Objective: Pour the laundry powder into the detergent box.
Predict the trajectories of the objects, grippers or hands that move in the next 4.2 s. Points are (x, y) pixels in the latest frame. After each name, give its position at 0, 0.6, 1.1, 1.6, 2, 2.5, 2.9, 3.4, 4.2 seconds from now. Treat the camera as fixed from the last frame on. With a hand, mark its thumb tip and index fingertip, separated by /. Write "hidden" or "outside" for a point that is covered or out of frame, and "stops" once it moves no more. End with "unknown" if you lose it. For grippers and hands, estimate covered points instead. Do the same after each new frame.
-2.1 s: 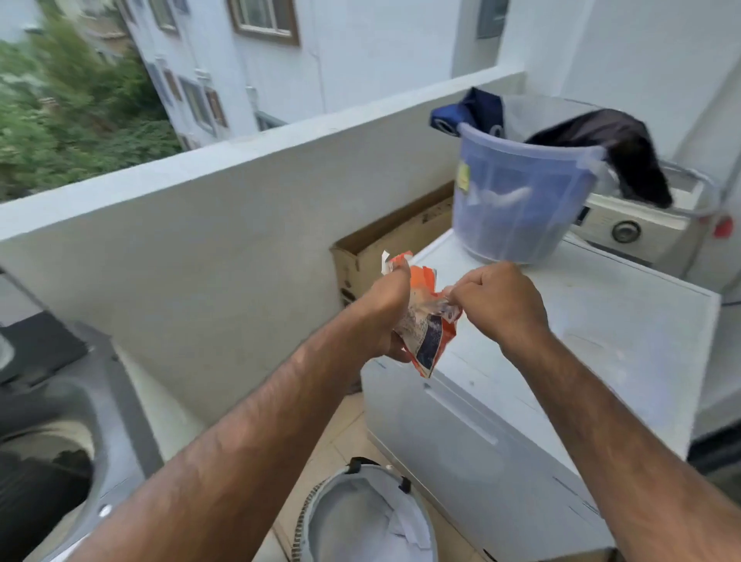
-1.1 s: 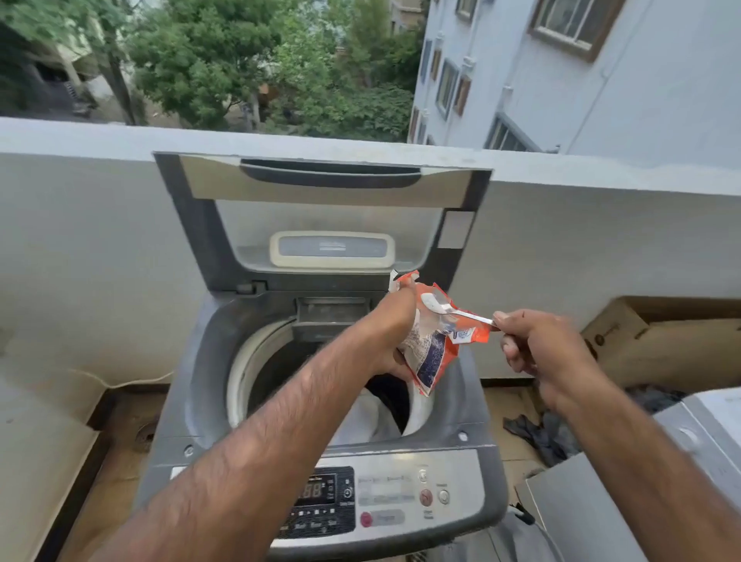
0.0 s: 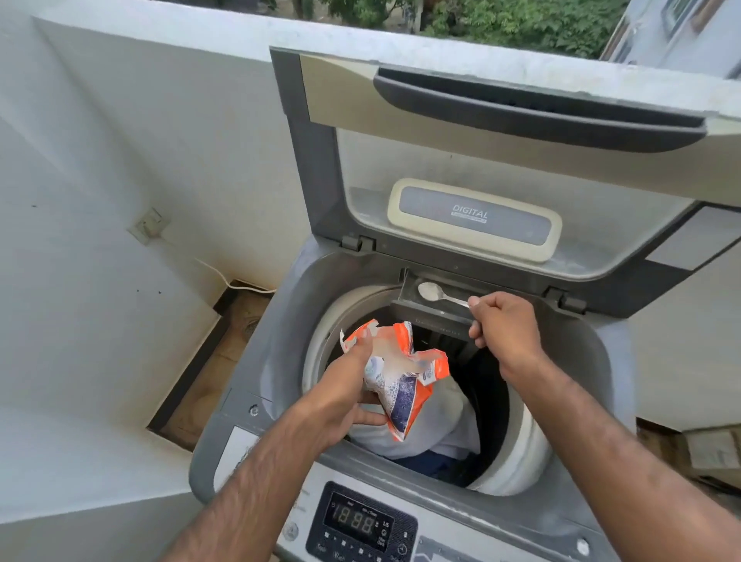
orange and white detergent packet: (397, 377) (394, 371) (396, 372) (398, 377) (392, 375) (393, 374) (391, 375) (398, 379) (467, 420)
small white plastic spoon: (446, 297) (431, 302) (414, 340) (415, 364) (416, 350) (441, 291) (428, 295) (414, 363) hidden
left hand: (367, 332)/(394, 353) (366, 328)/(389, 353) (367, 329)/(391, 352) (376, 333)/(402, 362) (368, 329)/(390, 347) (368, 333)/(385, 354) (365, 334)/(385, 355) (371, 335)/(395, 361) (426, 357)/(456, 385)
right hand: (473, 300)/(470, 317) (452, 307)/(457, 317) (446, 334)/(453, 345) (426, 359)/(429, 369) (453, 353)/(456, 371) (471, 296)/(467, 308) (447, 295)/(450, 309) (427, 358)/(432, 364) (491, 496)/(519, 383)

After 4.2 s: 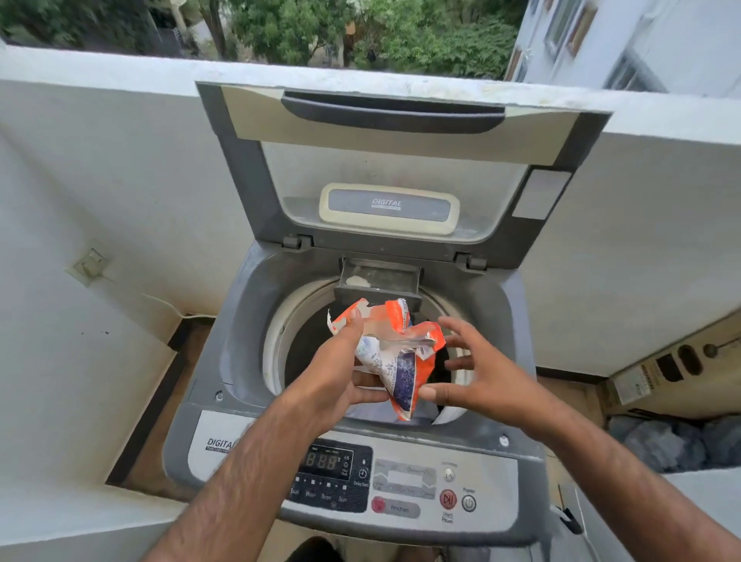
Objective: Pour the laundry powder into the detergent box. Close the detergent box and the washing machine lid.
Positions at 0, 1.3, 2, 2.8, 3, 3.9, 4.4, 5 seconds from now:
orange and white detergent packet: (398, 356) outside hidden hidden outside hidden hidden hidden
left hand: (356, 308)/(387, 333) outside unknown
right hand: (416, 398)/(432, 318) outside unknown

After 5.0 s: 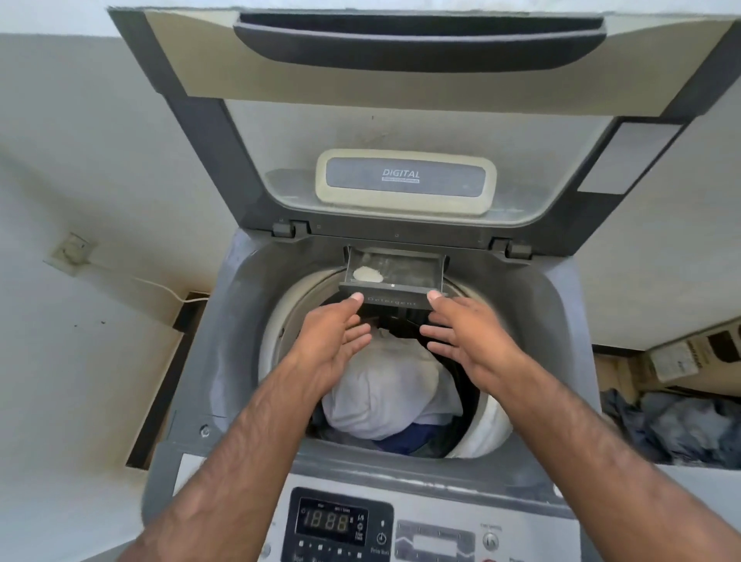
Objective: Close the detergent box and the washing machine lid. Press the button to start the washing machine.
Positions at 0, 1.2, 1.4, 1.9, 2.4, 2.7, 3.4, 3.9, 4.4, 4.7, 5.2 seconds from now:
grey detergent drawer: (394, 279) (392, 262) (391, 260) (381, 251) (381, 251) (381, 251) hidden hidden hidden hidden hidden
grey and cream washing machine lid: (411, 139) (411, 139) (411, 139) (411, 139) (425, 130) (422, 135) (409, 193) (388, 310) (388, 334) stops
left hand: (365, 301)/(360, 306) (365, 253)/(360, 259) (363, 250)/(360, 267) (385, 260)/(370, 254) (389, 51)/(371, 36) (395, 45)/(380, 65) (371, 193)/(340, 215) (366, 372)/(342, 399) (370, 402)/(350, 425) (373, 413)/(353, 430) (327, 448)/(344, 400)
right hand: (427, 295)/(438, 301) (425, 264)/(428, 272) (424, 262)/(424, 271) (421, 269)/(419, 265) (456, 17)/(451, 10) (439, 65)/(444, 59) (443, 210)/(447, 221) (404, 395)/(412, 410) (394, 418)/(398, 426) (391, 425)/(398, 438) (460, 482)/(473, 427)

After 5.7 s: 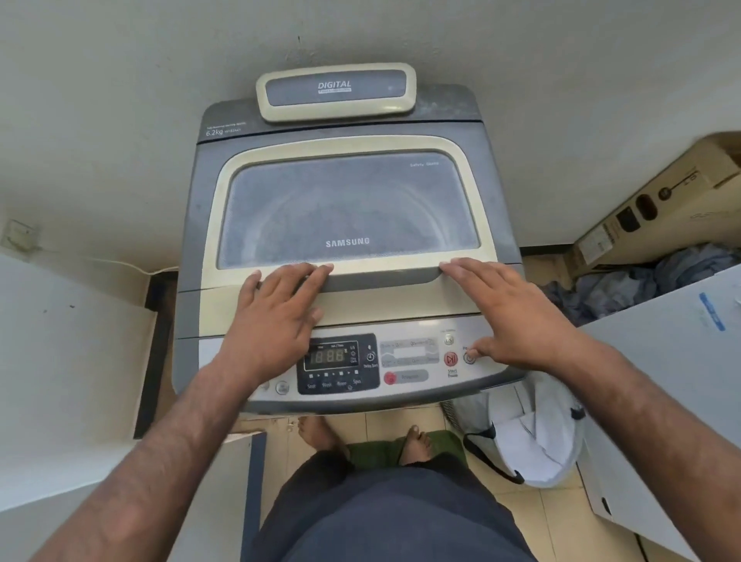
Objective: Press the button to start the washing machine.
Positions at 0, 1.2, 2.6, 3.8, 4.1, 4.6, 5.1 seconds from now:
left hand: (315, 305)/(322, 262) (305, 309)/(295, 269) (297, 315)/(296, 272) stops
right hand: (463, 350)/(444, 252) (466, 350)/(448, 253) (406, 450)/(394, 374) (397, 436)/(392, 366) stops

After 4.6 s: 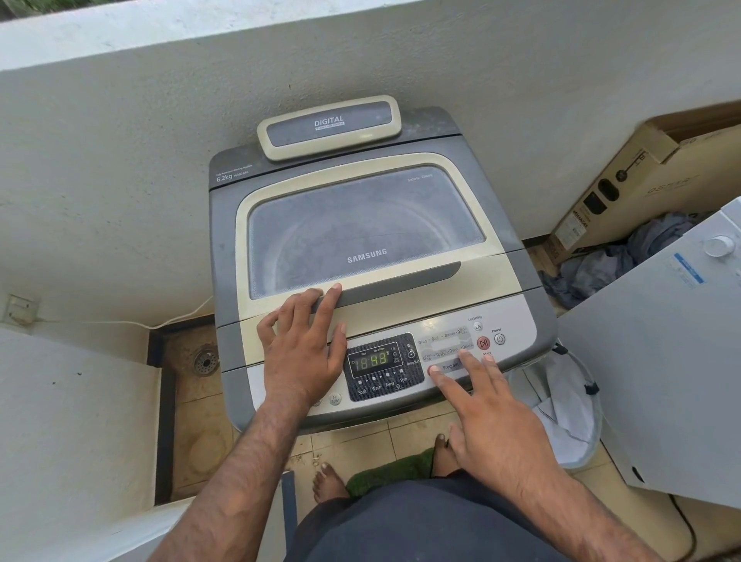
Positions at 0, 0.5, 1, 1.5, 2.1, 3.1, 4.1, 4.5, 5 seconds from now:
right hand: (449, 417)/(434, 356) (449, 422)/(433, 356) (443, 416)/(430, 355) (444, 417)/(431, 358) (441, 418)/(430, 357) (446, 414)/(428, 357) (456, 423)/(439, 353) (474, 403)/(474, 331) (491, 393)/(494, 322)

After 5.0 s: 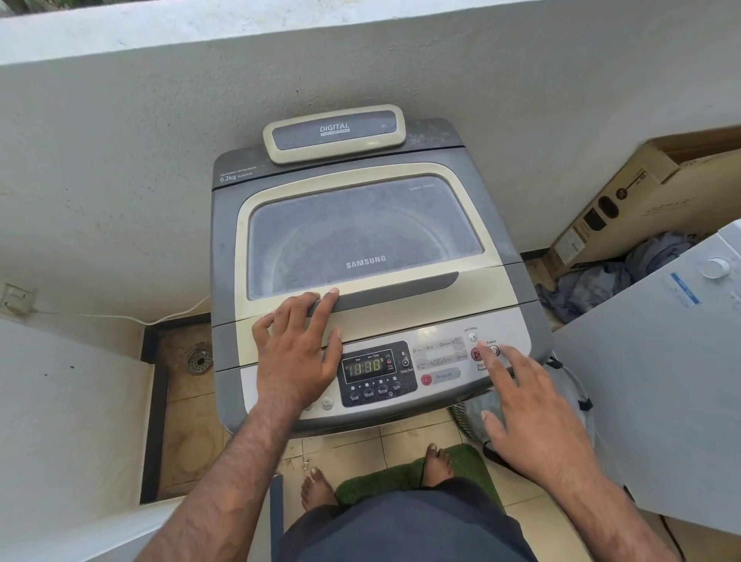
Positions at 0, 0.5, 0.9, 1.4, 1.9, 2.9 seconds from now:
right hand: (483, 405)/(488, 334) (483, 405)/(483, 339) (491, 412)/(482, 349) (489, 416)/(482, 354) (484, 408)/(482, 343) (455, 391)/(464, 316)

